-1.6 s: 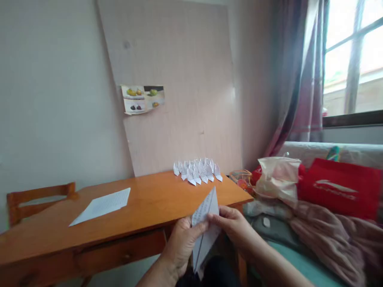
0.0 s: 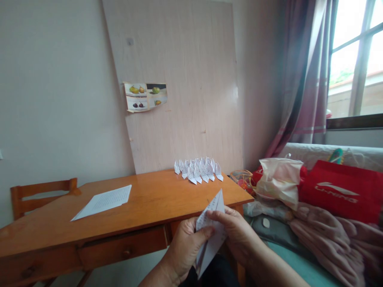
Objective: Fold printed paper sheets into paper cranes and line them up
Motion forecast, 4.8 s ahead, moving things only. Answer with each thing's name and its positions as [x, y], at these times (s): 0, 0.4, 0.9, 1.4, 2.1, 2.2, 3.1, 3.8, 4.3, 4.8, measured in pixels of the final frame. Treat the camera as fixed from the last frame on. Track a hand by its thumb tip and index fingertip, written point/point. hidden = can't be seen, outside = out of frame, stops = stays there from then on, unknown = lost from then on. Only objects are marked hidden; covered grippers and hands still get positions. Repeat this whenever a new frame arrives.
diamond-shaped folded printed paper: [211, 231] [213, 234] [203, 218] [204, 216] [202, 214] [203, 214] [199, 208] [187, 201] [185, 195] [186, 196]
left hand: [218, 229]/[220, 219] [219, 231]/[223, 220] [205, 213]/[208, 205] [197, 208]/[205, 207] [196, 209]/[198, 211] [195, 209]/[198, 211] [192, 207]/[193, 206] [174, 200]/[174, 196] [175, 204]/[181, 197] [179, 201]/[184, 195]
right hand: [209, 214]/[206, 211] [221, 193]/[217, 194] [213, 212]/[215, 222] [215, 211]/[218, 223] [213, 212]/[213, 222] [211, 215]/[213, 226] [209, 210]/[207, 208] [198, 197]/[195, 198] [195, 192]/[192, 191] [195, 198]/[189, 196]

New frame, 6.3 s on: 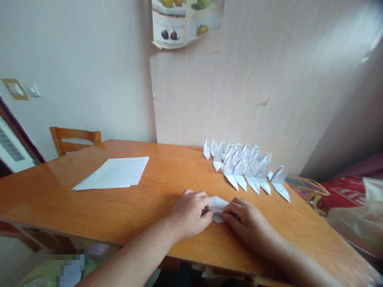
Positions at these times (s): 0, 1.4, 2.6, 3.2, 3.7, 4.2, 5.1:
left hand: [209, 214]/[209, 214] [211, 210]/[208, 213] [210, 210]/[214, 207] [212, 210]/[218, 213] stops
right hand: [226, 214]/[225, 221] [226, 211]/[231, 218] [227, 213]/[230, 217] [228, 212]/[230, 215] [226, 217]/[230, 214] [231, 219]/[234, 214] [243, 220]/[237, 213]

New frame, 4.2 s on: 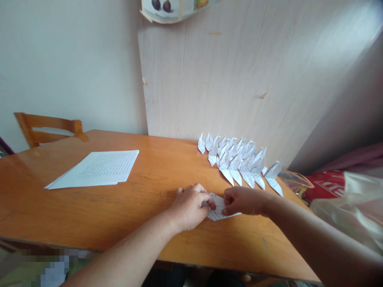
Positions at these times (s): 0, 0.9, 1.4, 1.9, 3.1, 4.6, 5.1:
diamond-shaped folded printed paper: [218, 207] [219, 207] [217, 207] [209, 206] stops
left hand: [207, 207]/[214, 209] [207, 207]/[215, 209] [209, 207]/[215, 210] [200, 200]/[203, 205] [197, 204]/[199, 207] [199, 202]/[196, 206] [206, 208]/[197, 206]
right hand: [227, 215]/[230, 210] [238, 216]/[232, 209] [225, 204]/[221, 203] [218, 212]/[216, 208] [213, 213]/[215, 209] [217, 208]/[217, 209] [216, 212]/[216, 208]

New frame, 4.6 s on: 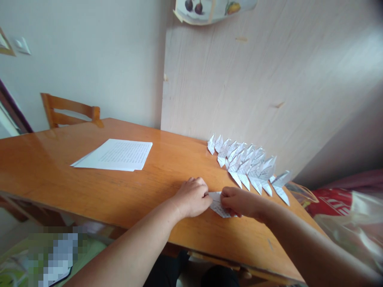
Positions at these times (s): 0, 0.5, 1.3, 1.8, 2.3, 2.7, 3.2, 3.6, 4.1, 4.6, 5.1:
diamond-shaped folded printed paper: [216, 203] [216, 203] [215, 204] [217, 203] [219, 203] [221, 203] [223, 204] [224, 204] [220, 204] [213, 209] [218, 214]
left hand: [208, 198]/[205, 201] [215, 204]/[206, 201] [207, 204]/[207, 203] [220, 203]/[207, 201] [220, 206]/[206, 201] [218, 206]/[206, 201] [217, 206]/[206, 202] [217, 206]/[208, 201] [210, 197]/[210, 199] [211, 207]/[215, 202] [209, 208]/[224, 202]
right hand: [225, 206]/[225, 207] [224, 209]/[224, 206] [217, 208]/[221, 206] [224, 202]/[225, 204] [223, 209]/[228, 205] [232, 213]/[238, 207] [245, 215]/[248, 210] [244, 200]/[246, 201] [236, 212]/[232, 204] [237, 217]/[230, 215] [236, 227]/[224, 215]

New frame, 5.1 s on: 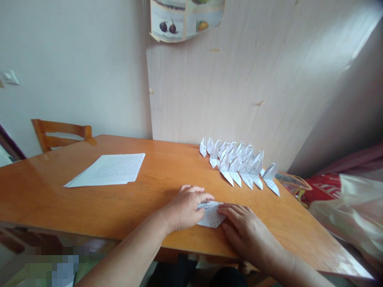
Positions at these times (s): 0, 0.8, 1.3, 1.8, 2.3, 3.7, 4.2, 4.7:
left hand: [202, 210]/[215, 202] [207, 225]/[207, 224] [205, 222]/[204, 226] [203, 217]/[202, 223] [201, 217]/[199, 222] [208, 217]/[208, 218] [208, 217]/[208, 214] [208, 217]/[209, 214]
right hand: [228, 224]/[216, 214] [222, 228]/[215, 225] [221, 222]/[221, 231] [219, 216]/[220, 222] [219, 215]/[222, 221] [219, 217]/[224, 218] [218, 216]/[222, 219] [220, 218]/[230, 218]

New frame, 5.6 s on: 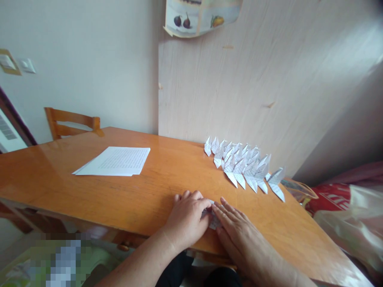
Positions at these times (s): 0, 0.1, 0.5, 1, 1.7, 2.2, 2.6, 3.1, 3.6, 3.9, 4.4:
left hand: [209, 215]/[210, 212] [208, 215]/[209, 212] [199, 209]/[202, 212] [197, 211]/[198, 218] [202, 218]/[197, 221] [198, 217]/[194, 218] [190, 216]/[191, 219] [214, 232]/[215, 206] [226, 263]/[215, 210] [224, 265]/[215, 209] unknown
right hand: [221, 231]/[211, 209] [216, 235]/[210, 211] [209, 251]/[210, 211] [208, 256]/[210, 212] [207, 258]/[211, 212] [207, 258]/[211, 211] [207, 258]/[211, 211] [207, 257]/[210, 211] [213, 267]/[208, 213] [220, 261]/[216, 215] [233, 260]/[235, 216]

